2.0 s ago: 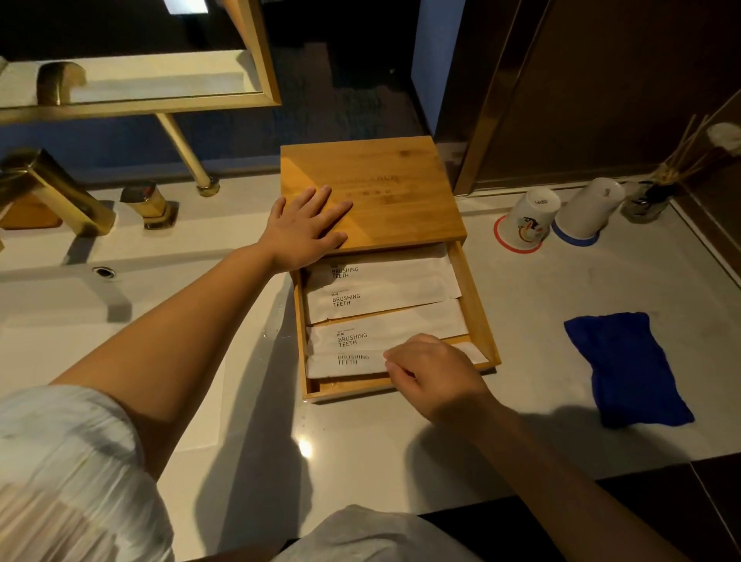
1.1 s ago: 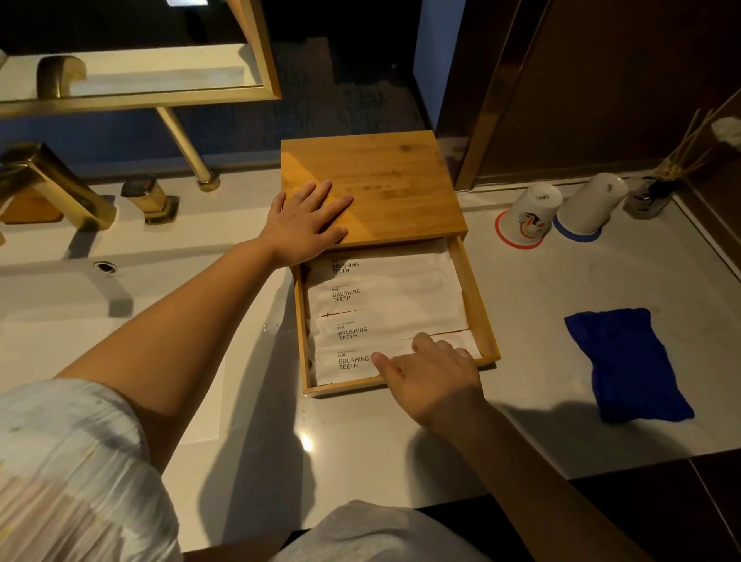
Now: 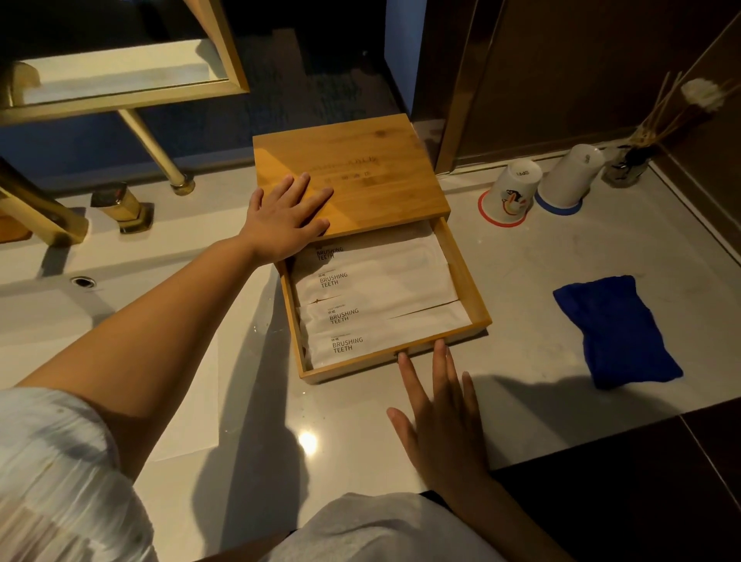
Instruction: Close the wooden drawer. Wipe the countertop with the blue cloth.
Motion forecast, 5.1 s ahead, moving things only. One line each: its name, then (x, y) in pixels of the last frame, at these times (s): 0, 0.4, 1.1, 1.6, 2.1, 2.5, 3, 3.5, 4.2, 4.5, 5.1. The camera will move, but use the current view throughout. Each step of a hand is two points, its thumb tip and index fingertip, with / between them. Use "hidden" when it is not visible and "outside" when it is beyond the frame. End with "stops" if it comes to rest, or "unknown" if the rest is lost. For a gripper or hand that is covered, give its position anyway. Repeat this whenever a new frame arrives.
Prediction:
wooden drawer: (396, 353) (384, 315) (382, 306) (371, 273) (364, 245) stops
blue cloth: (617, 331) (617, 331) (617, 331) (617, 331) (617, 331) (617, 331) (628, 329) (606, 331) (583, 339) (525, 340) (395, 403)
left hand: (326, 215)/(327, 183) (329, 216)/(330, 183) (329, 215)/(330, 183) (328, 215)/(329, 183) (327, 216)/(328, 184) (326, 217)/(325, 184) (450, 374)/(427, 337) (497, 420)/(460, 368) (489, 429)/(460, 373) (444, 458)/(434, 402) (162, 490)/(147, 430)
right hand: (387, 415)/(408, 354) (376, 359)/(397, 312) (383, 311)/(380, 309) (371, 276)/(369, 273) (361, 246)/(361, 245) (403, 260)/(399, 264) (585, 331)/(575, 303) (609, 350)/(588, 308) (597, 336)/(578, 314) (538, 338)/(522, 314) (396, 408)/(383, 378)

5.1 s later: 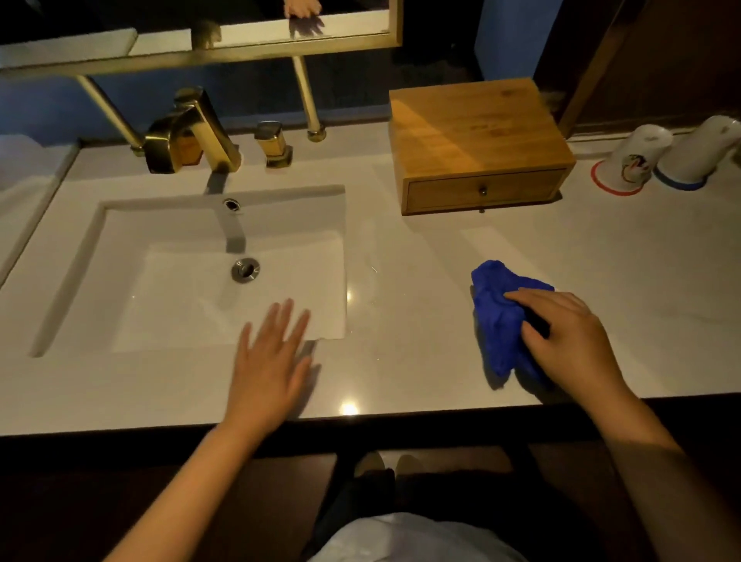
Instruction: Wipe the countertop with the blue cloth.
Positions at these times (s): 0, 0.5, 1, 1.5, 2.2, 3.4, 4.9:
blue cloth: (509, 321) (488, 343) (490, 348) (428, 347) (361, 336) (338, 271) (334, 316)
left hand: (311, 354)/(300, 308) (270, 346)/(269, 314) (268, 344)/(269, 313) (246, 350)/(248, 312) (245, 349)/(245, 313) (248, 346)/(251, 318) (247, 349)/(252, 318)
right hand: (517, 318)/(505, 293) (506, 365)/(487, 321) (462, 332)/(496, 293) (395, 324)/(448, 304) (350, 324)/(379, 297) (327, 255)/(332, 234) (331, 337)/(328, 300)

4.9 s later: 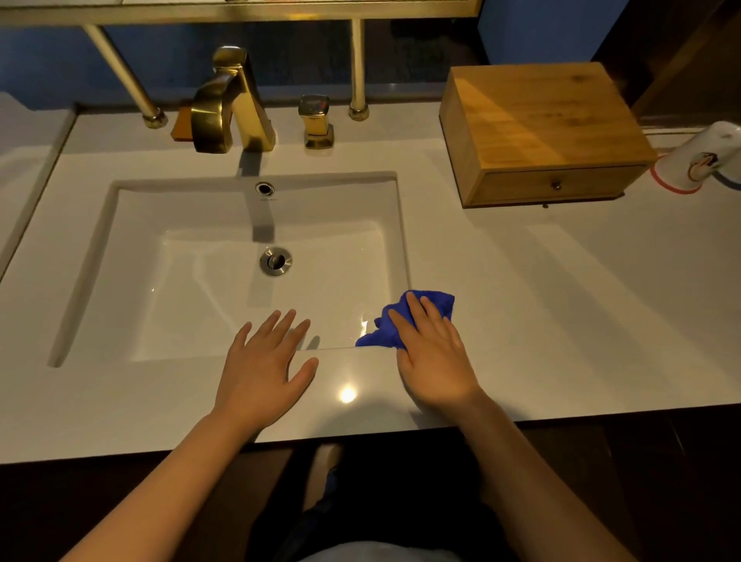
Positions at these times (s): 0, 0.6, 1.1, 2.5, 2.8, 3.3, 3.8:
blue cloth: (410, 321) (362, 321) (472, 318) outside outside outside outside
left hand: (312, 356)/(306, 319) (312, 357)/(305, 314) (394, 359)/(388, 310) (625, 325)/(576, 283) stops
right hand: (402, 343)/(395, 301) (370, 323)/(334, 325) (484, 316)/(469, 295) outside outside outside outside

